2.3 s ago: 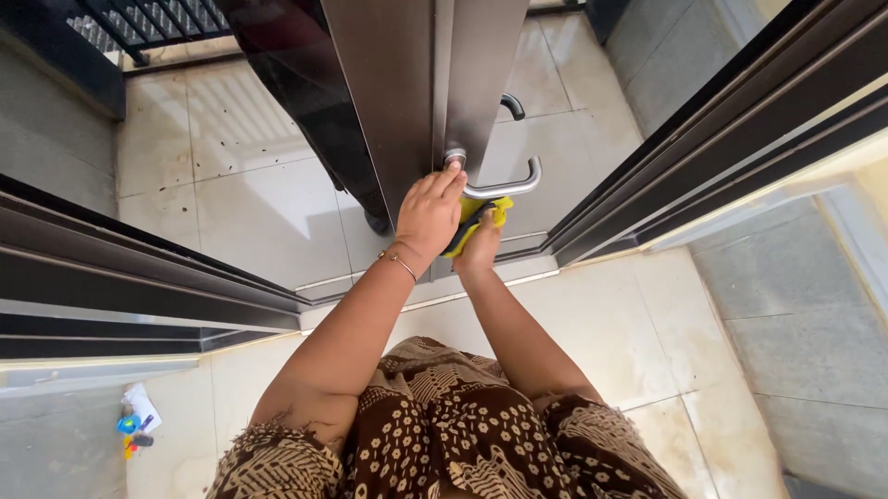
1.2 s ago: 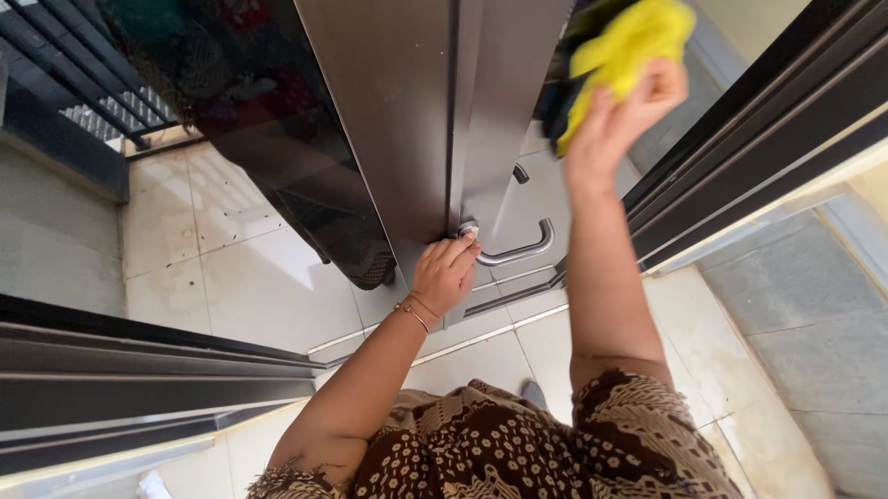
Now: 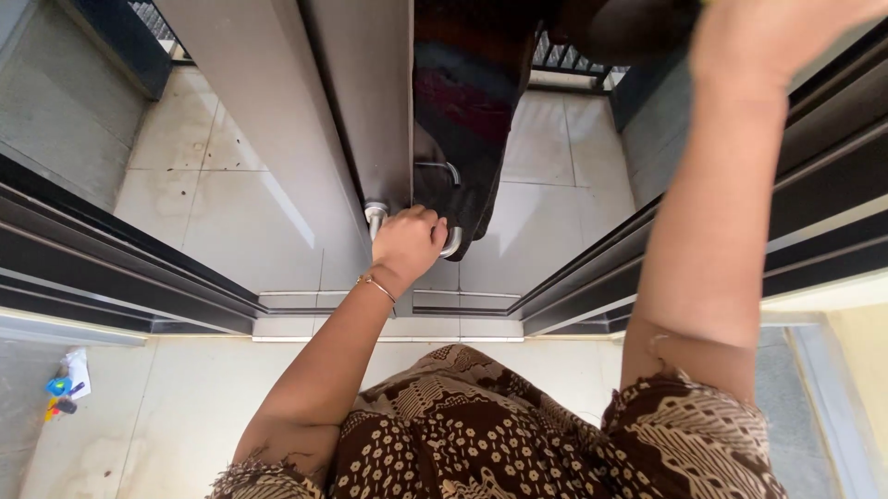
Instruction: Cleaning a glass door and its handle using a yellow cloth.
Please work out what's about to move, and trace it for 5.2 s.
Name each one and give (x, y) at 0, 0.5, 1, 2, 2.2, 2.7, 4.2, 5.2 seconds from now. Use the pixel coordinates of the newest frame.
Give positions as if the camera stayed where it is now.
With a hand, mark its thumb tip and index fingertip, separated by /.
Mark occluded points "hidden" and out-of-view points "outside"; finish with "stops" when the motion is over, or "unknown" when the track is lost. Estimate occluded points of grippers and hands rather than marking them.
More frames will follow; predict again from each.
yellow cleaning cloth: (609, 146) (611, 200) (454, 8) (731, 45) (789, 52) (448, 201) (777, 110) (743, 129)
left hand: (443, 222)/(431, 233) (432, 226)/(426, 229) (432, 228)/(428, 231) (433, 232)/(428, 238) (431, 232)/(426, 237) (433, 229)/(429, 237) (416, 218)/(418, 209) (410, 220)/(416, 210)
right hand: outside (565, 207)/(614, 193) (448, 20)/outside unknown

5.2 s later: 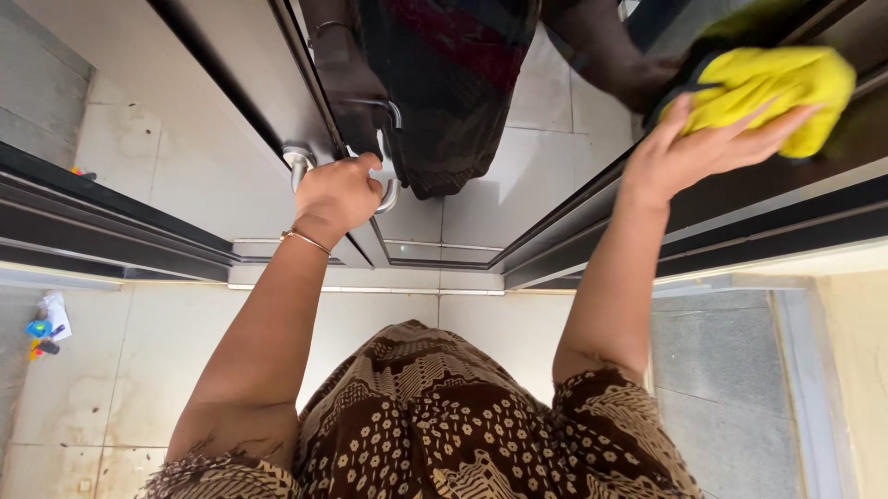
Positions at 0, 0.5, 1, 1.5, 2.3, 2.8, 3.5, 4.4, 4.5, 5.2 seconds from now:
yellow cleaning cloth: (763, 91) (463, 204) (598, 158) (510, 99) (311, 10) outside outside outside outside outside
left hand: (366, 184)/(375, 172) (384, 188)/(382, 179) (378, 185)/(377, 180) (376, 188)/(373, 185) (387, 197)/(385, 200) (384, 203)/(376, 207) (363, 202)/(361, 189) (369, 195)/(372, 176) (372, 194)/(372, 178) (363, 190)/(366, 174)
right hand: (682, 107)/(773, 103) (433, 215)/(444, 209) (553, 166)/(600, 156) (476, 135)/(490, 112) (291, 73)/(264, 17) outside outside unknown

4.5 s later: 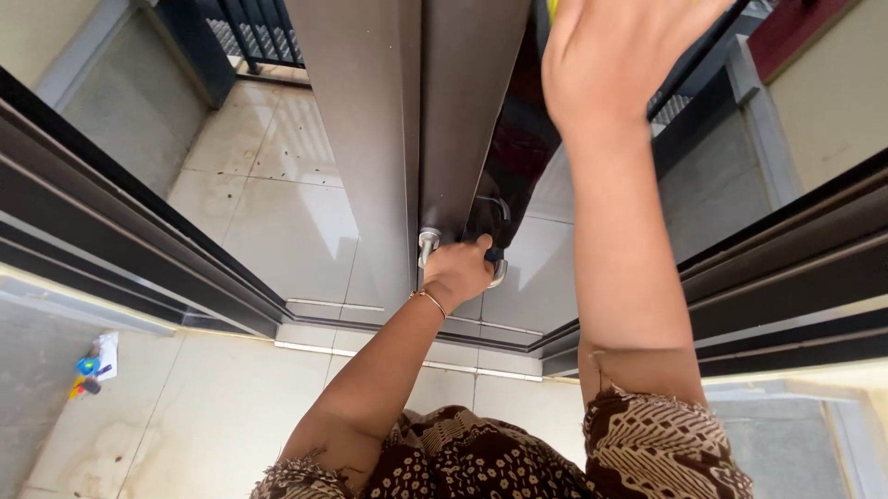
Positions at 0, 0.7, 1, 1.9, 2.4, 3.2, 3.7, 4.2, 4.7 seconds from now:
yellow cleaning cloth: (554, 8) (806, 33) (814, 156) (736, 245) (480, 267) (424, 277) (391, 283) (562, 260) (665, 238)
left hand: (482, 262)/(481, 249) (475, 258)/(475, 246) (474, 256)/(474, 244) (491, 250)/(467, 244) (474, 253)/(460, 241) (466, 246)/(452, 234) (461, 239)/(449, 229) (466, 240)/(452, 230) (470, 240)/(455, 227)
right hand: (574, 1)/outside (825, 27)/outside (757, 160)/(841, 149) (694, 232)/(755, 243) (508, 265)/(482, 247) (471, 255)/(456, 240) (479, 251)/(462, 231) (558, 256)/(568, 250) (660, 238)/(697, 239)

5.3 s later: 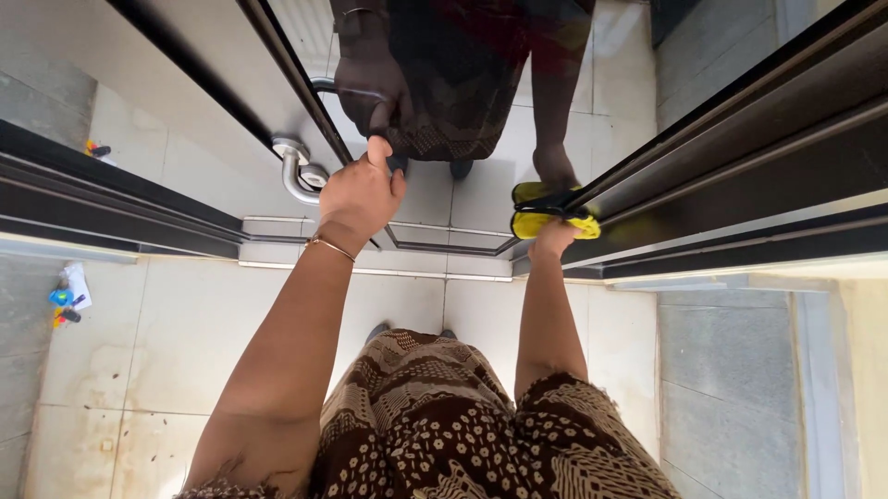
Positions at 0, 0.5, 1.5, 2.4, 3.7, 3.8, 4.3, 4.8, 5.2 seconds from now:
yellow cleaning cloth: (555, 225) (790, 102) (765, 178) (805, 216) (642, 248) (634, 260) outside (652, 258) outside
right hand: (560, 213)/(577, 217) (699, 115)/(803, 107) (730, 199)/(757, 164) (737, 195)/(826, 231) (624, 233)/(685, 241) (620, 241)/(674, 239) (841, 143)/outside (640, 240)/(686, 231) outside

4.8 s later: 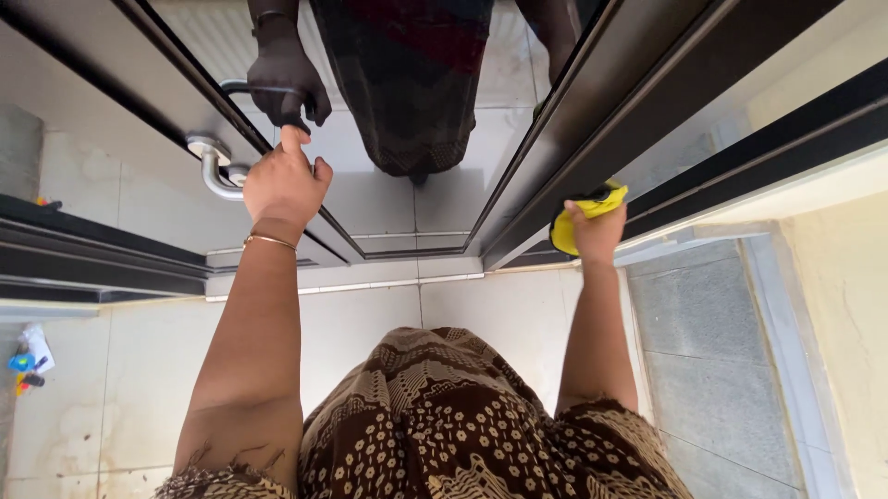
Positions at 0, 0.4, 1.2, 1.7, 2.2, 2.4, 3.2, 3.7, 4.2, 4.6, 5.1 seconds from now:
yellow cleaning cloth: (586, 215) (815, 38) (686, 129) (633, 184) (554, 190) (620, 51) (439, 4) (373, 179) outside (296, 135) (269, 137)
left hand: (317, 163)/(297, 140) (320, 160)/(300, 139) (320, 159)/(300, 138) (325, 159)/(307, 138) (324, 164)/(307, 144) (323, 164)/(305, 144) (316, 169)/(303, 158) (314, 175)/(309, 165) (354, 218)/(366, 203) (287, 237)/(297, 208) (256, 229)/(248, 207)
right hand: (571, 199)/(611, 185) (772, 46)/outside (668, 149)/(729, 131) (590, 165)/(645, 181) (537, 203)/(565, 180) (560, 94)/(636, 54) (408, 68)/(433, 6) (383, 184)/(359, 164) (270, 40)/outside (316, 139)/(294, 117) (281, 161)/(240, 135)

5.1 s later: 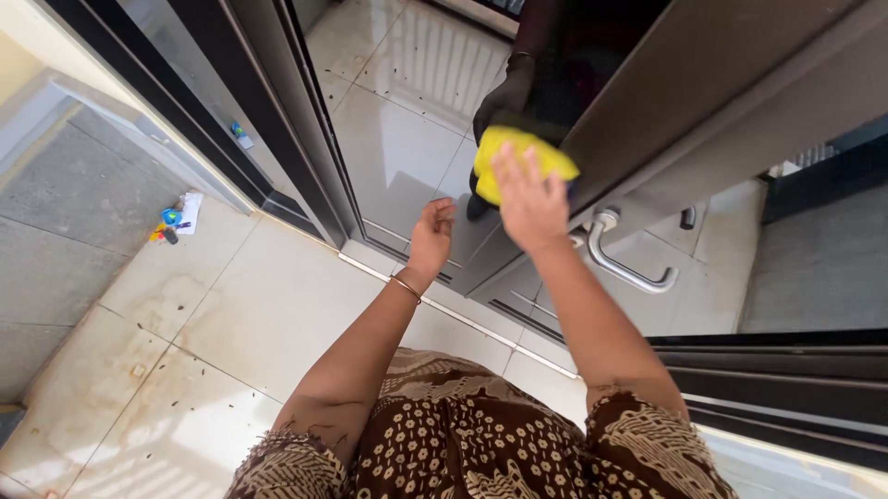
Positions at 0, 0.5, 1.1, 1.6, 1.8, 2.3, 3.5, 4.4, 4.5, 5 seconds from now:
yellow cleaning cloth: (520, 164) (558, 55) (460, 164) (603, 13) (519, 108) (413, 229) (449, 264) (488, 203) (500, 192) (578, 19)
left hand: (444, 222)/(449, 201) (419, 224)/(418, 206) (409, 233)/(407, 214) (399, 231)/(399, 219) (398, 230)/(401, 219) (430, 266)/(431, 262) (465, 293)/(477, 276) (401, 249)/(400, 229) (400, 222)/(387, 195) (432, 150)/(385, 109)
right hand: (514, 186)/(502, 152) (577, 89)/(593, 47) (462, 182)/(458, 167) (600, 40)/outside outside (424, 218)/(396, 200) (466, 279)/(440, 242) (491, 214)/(483, 194) (504, 206)/(498, 190) (548, 59)/(564, 2)

